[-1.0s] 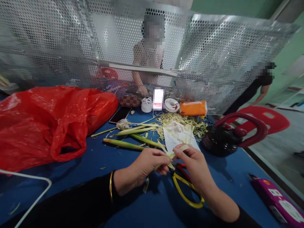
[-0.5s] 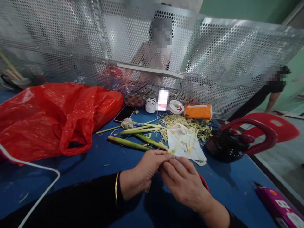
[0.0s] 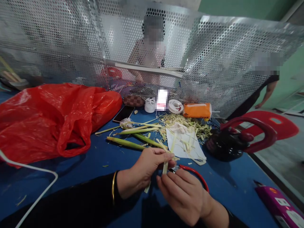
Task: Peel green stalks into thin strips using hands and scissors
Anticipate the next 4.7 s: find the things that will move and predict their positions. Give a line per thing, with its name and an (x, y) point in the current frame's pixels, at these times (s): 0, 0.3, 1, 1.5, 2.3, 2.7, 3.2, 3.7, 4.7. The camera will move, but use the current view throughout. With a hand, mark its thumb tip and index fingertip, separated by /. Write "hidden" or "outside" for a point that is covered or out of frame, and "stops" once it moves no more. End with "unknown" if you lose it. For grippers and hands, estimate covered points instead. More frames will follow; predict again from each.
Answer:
knotted pale green stalk strip: (167, 162) (165, 160) (168, 155) (171, 153) (173, 159) (175, 166) (173, 168) (174, 168) (172, 159)
left hand: (176, 155)/(173, 159) (175, 153)/(170, 154) (178, 153)/(172, 154) (175, 152)/(171, 150) (177, 161)/(172, 162) (178, 169)/(176, 172) (175, 167)/(169, 177) (178, 168)/(171, 176) (176, 157)/(175, 162)
right hand: (162, 186)/(157, 184) (160, 192)/(154, 188) (172, 155)/(173, 162) (177, 154)/(180, 162) (173, 153)/(176, 161) (177, 153)/(176, 145) (174, 156)/(175, 163) (177, 152)/(176, 153) (178, 147)/(178, 151)

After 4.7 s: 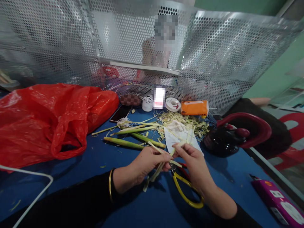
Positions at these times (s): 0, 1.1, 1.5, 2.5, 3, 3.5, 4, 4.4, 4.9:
knotted pale green stalk strip: (170, 158) (165, 150) (166, 147) (171, 155) (170, 162) (170, 163) (170, 167) (170, 162) (169, 157)
left hand: (174, 155)/(173, 160) (171, 152)/(166, 148) (168, 152)/(167, 147) (173, 155)/(171, 163) (174, 163)/(174, 167) (171, 169)/(167, 178) (175, 178)/(161, 179) (174, 154)/(172, 169) (171, 154)/(169, 161)
right hand: (175, 145)/(175, 149) (164, 159)/(168, 170) (172, 149)/(172, 153) (173, 149)/(176, 155) (176, 147)/(180, 142) (171, 156)/(171, 163) (172, 158)/(171, 165) (179, 146)/(173, 147) (179, 150)/(177, 154)

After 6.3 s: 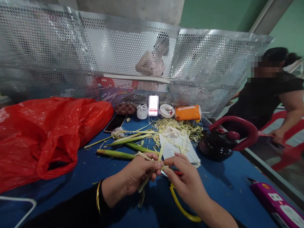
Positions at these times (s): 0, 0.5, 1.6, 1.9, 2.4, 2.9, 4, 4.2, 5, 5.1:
knotted pale green stalk strip: (159, 163) (159, 164) (159, 164) (161, 165) (164, 172) (165, 174) (162, 162) (158, 156) (164, 165) (165, 166)
left hand: (165, 166)/(158, 163) (164, 166)/(157, 162) (166, 162)/(167, 161) (168, 166)/(166, 169) (173, 172)/(170, 179) (173, 173)/(171, 183) (167, 164)/(167, 161) (163, 158)/(162, 155) (165, 164)/(166, 164) (166, 168)/(166, 167)
right hand: (167, 168)/(164, 172) (167, 168)/(164, 176) (170, 161)/(167, 161) (172, 161)/(171, 168) (167, 163)/(170, 171) (168, 163)/(171, 172) (164, 171)/(167, 178) (162, 176)/(165, 184) (170, 161)/(170, 161) (166, 162)/(167, 164)

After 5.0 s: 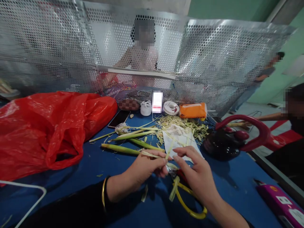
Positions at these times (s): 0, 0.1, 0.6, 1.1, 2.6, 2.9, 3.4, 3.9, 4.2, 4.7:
knotted pale green stalk strip: (167, 161) (168, 163) (170, 167) (167, 162) (164, 165) (163, 179) (153, 195) stops
long pale green stalk strip: hidden hidden hidden hidden hidden hidden (147, 129) (152, 120) (167, 138) (163, 149)
left hand: (169, 161)/(170, 160) (170, 164)/(169, 164) (173, 170)/(169, 171) (168, 153)/(169, 165) (169, 157)/(164, 171) (171, 175)/(160, 182) (138, 129)/(140, 132) (145, 125)/(147, 126) (167, 143)/(165, 142) (168, 139)/(164, 138)
right hand: (174, 157)/(173, 158) (170, 159)/(171, 160) (169, 160)/(172, 164) (173, 153)/(174, 161) (178, 149)/(178, 147) (175, 150)/(174, 149) (168, 156)/(167, 157) (170, 152)/(169, 149) (172, 130)/(168, 128) (161, 144)/(168, 148)

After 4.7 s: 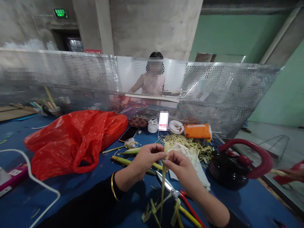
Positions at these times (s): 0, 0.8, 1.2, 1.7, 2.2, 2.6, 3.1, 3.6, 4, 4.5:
long pale green stalk strip: (165, 165) (168, 162) (169, 157) (167, 157) (168, 158) (183, 167) (212, 137) (206, 138) (173, 151) (172, 155)
left hand: (169, 155)/(167, 154) (168, 153)/(164, 153) (169, 150)/(166, 153) (167, 151)/(165, 154) (167, 153)/(165, 154) (167, 154)/(164, 150) (145, 137)/(142, 137) (144, 133)/(141, 133) (174, 159)/(171, 160) (169, 157)/(167, 161)
right hand: (163, 159)/(170, 164) (168, 157)/(166, 156) (171, 154)/(169, 158) (168, 155)/(170, 160) (170, 153)/(171, 163) (178, 147)/(180, 157) (213, 133)/(211, 138) (213, 134)/(212, 134) (172, 152)/(173, 154) (174, 152)/(175, 150)

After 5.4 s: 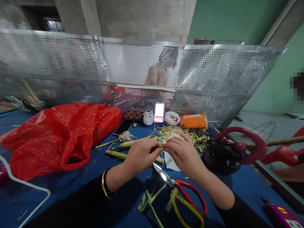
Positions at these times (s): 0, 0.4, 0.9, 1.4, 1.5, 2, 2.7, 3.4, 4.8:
long pale green stalk strip: (163, 146) (163, 147) (165, 150) (187, 149) (184, 154) (173, 155) (167, 149) (166, 146) (171, 147)
left hand: (161, 149)/(162, 153) (160, 149)/(160, 153) (167, 150)/(162, 155) (157, 137)/(159, 135) (159, 142)/(159, 130) (172, 154)/(175, 163) (165, 151)/(163, 152) (166, 152)/(162, 152) (164, 150)/(162, 146)
right hand: (166, 148)/(163, 150) (167, 149)/(165, 156) (172, 152)/(165, 158) (187, 133)/(183, 139) (184, 132)/(183, 139) (181, 134)/(179, 135) (163, 145)/(166, 148) (164, 145)/(169, 148) (173, 137)/(179, 143)

